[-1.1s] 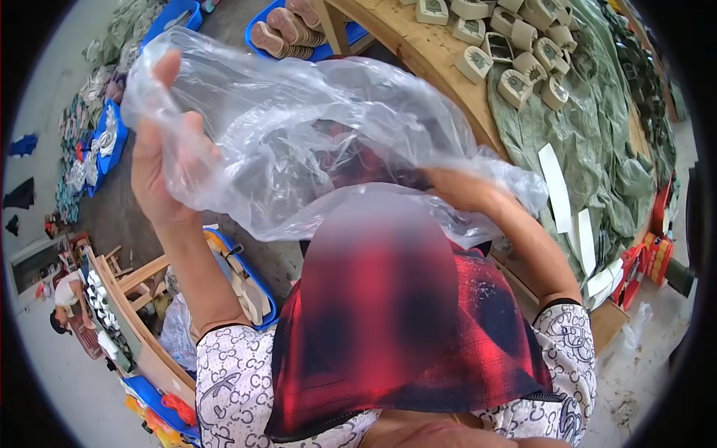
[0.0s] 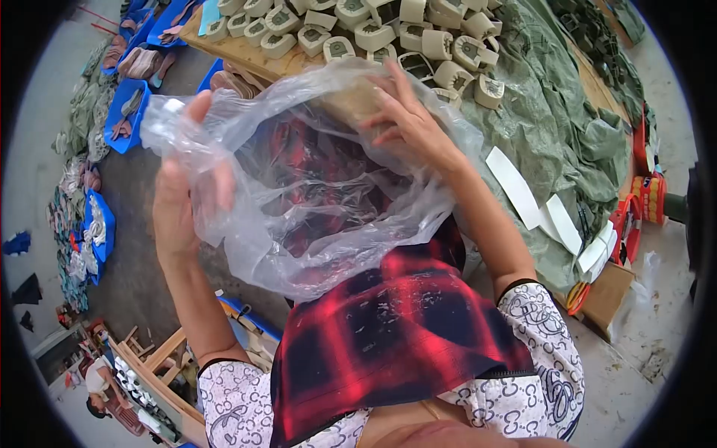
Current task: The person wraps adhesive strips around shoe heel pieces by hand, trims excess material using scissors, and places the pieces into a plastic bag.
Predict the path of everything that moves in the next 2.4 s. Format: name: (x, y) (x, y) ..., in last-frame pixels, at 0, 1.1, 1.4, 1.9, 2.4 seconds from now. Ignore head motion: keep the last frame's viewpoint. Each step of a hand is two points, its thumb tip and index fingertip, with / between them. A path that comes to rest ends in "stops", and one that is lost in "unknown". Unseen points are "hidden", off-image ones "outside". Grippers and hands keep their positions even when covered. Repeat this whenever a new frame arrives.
clear plastic bag: (314, 179) (298, 185) (312, 180) (309, 188) (311, 176)
beige shoe heel piece: (453, 77) (453, 77) (458, 83) (393, 97) hidden
beige shoe heel piece: hidden hidden hidden (415, 129) (325, 183)
beige shoe heel piece: (446, 99) (499, 94) (492, 90) (443, 138) (364, 176)
left hand: (154, 168)/(208, 104) (124, 192)/(173, 114) (139, 159)/(203, 97) (151, 164)/(214, 94) (146, 145)/(219, 87)
right hand: (380, 97)/(385, 69) (475, 94)/(498, 60) (445, 85)/(451, 50) (425, 146)/(415, 113) (344, 185)/(342, 156)

